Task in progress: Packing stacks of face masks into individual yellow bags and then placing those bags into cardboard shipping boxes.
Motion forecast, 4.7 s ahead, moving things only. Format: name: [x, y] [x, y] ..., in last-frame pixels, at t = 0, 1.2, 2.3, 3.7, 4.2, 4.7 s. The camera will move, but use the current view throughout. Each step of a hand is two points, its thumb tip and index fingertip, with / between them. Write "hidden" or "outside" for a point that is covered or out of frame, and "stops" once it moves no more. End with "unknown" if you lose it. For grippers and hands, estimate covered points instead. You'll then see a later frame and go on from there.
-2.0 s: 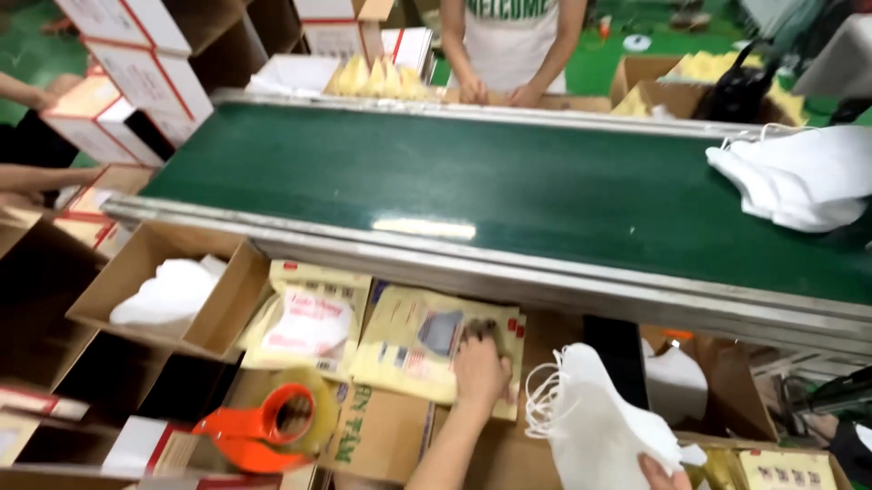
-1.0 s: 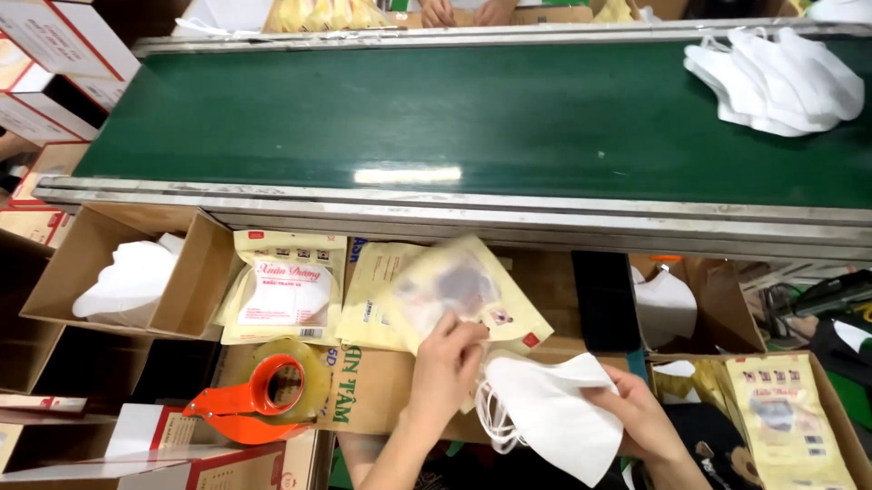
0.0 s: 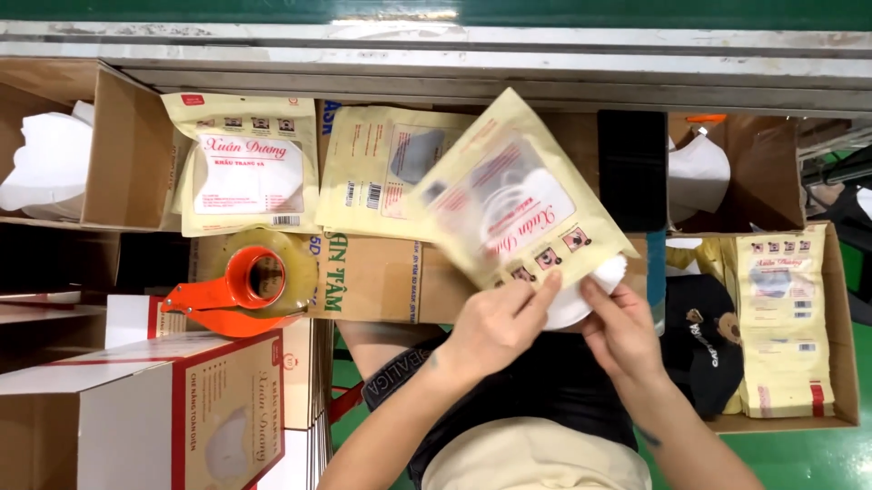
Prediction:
stack of white face masks: [552, 252] hidden hidden [254, 173] stops
yellow mask bag: [520, 204] [547, 333] [528, 331] [252, 166] stops
left hand: [543, 306]/[561, 270] [529, 324]/[520, 312] [509, 352]/[487, 326] [478, 337]/[469, 301] [488, 295]/[484, 282] [490, 296]/[486, 284]
right hand: [588, 283]/[575, 266] [603, 317]/[594, 260] [582, 307]/[579, 294] [652, 288]/[648, 249] [550, 232]/[557, 205] [549, 233]/[555, 209]

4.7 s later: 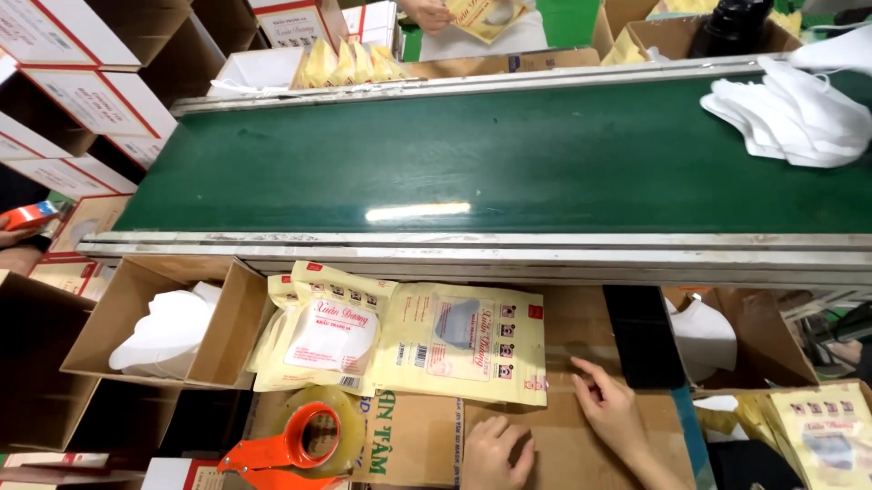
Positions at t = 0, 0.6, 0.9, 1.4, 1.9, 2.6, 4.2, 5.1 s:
stack of white face masks: [793, 116] [793, 116] [668, 112] [568, 316] [605, 370] [579, 383] [586, 395] hidden
yellow mask bag: [463, 342] [463, 342] [463, 342] [463, 342] [463, 342] [463, 342] [564, 334] [491, 473]
left hand: [528, 445]/[524, 433] [523, 443]/[520, 434] [518, 436]/[516, 428] [521, 386]/[476, 314] [567, 414]/[552, 364] [574, 411]/[551, 386] [596, 445]/[602, 407] [580, 434]/[568, 414]
right hand: [575, 381]/[576, 359] [577, 199]/[596, 144] [617, 156]/[660, 100] [599, 349]/[582, 316] [587, 444]/[619, 331] [601, 446]/[616, 371] [622, 436]/[610, 416] [590, 422]/[582, 412]

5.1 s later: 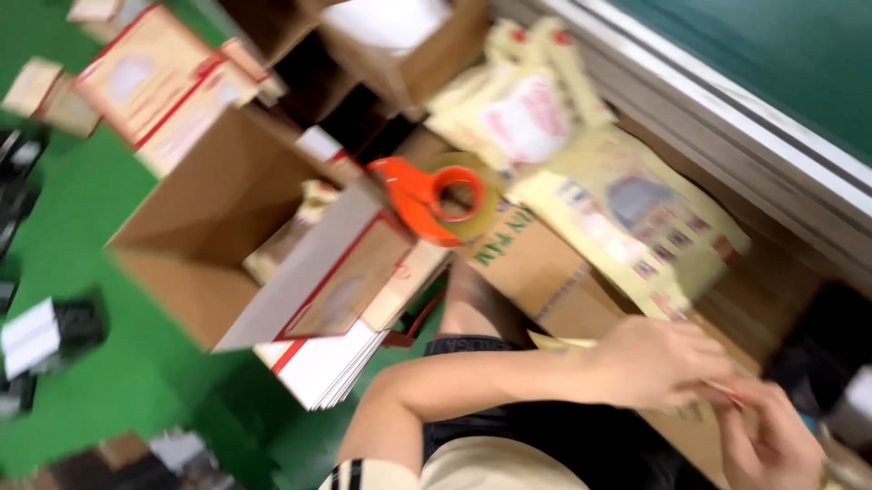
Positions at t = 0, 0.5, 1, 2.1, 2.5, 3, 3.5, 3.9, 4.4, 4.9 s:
stack of white face masks: hidden hidden [631, 284] [402, 224] [251, 185] hidden hidden hidden hidden hidden
yellow mask bag: [640, 365] [667, 346] [648, 275] [526, 123] [281, 123] hidden hidden hidden hidden hidden
stack of white face masks: hidden hidden hidden hidden hidden outside outside outside [816, 421] [789, 427]
left hand: [715, 403]/[719, 380] [666, 357]/[678, 301] [627, 287]/[627, 246] [574, 139]/[569, 88] [231, 132]/[219, 50] [334, 237]/[334, 234] [435, 268]/[439, 248] [681, 285]/[706, 187] [704, 399]/[749, 351] [720, 429]/[748, 380]

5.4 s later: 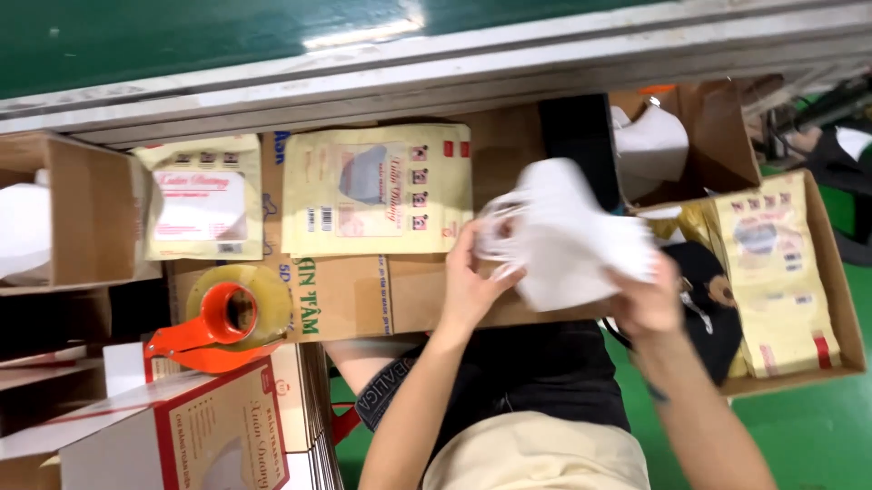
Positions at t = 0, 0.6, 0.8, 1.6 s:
stack of white face masks: [570, 238] [569, 246] [538, 254] [484, 257]
yellow mask bag: [377, 188] [377, 202] [423, 195] [482, 249]
left hand: [515, 254]/[493, 222] [438, 208]/[424, 199] [455, 235]/[446, 211] [547, 317]/[554, 279]
right hand: [608, 271]/[610, 240] [602, 272]/[606, 239] [583, 267]/[585, 230] [553, 266]/[544, 254]

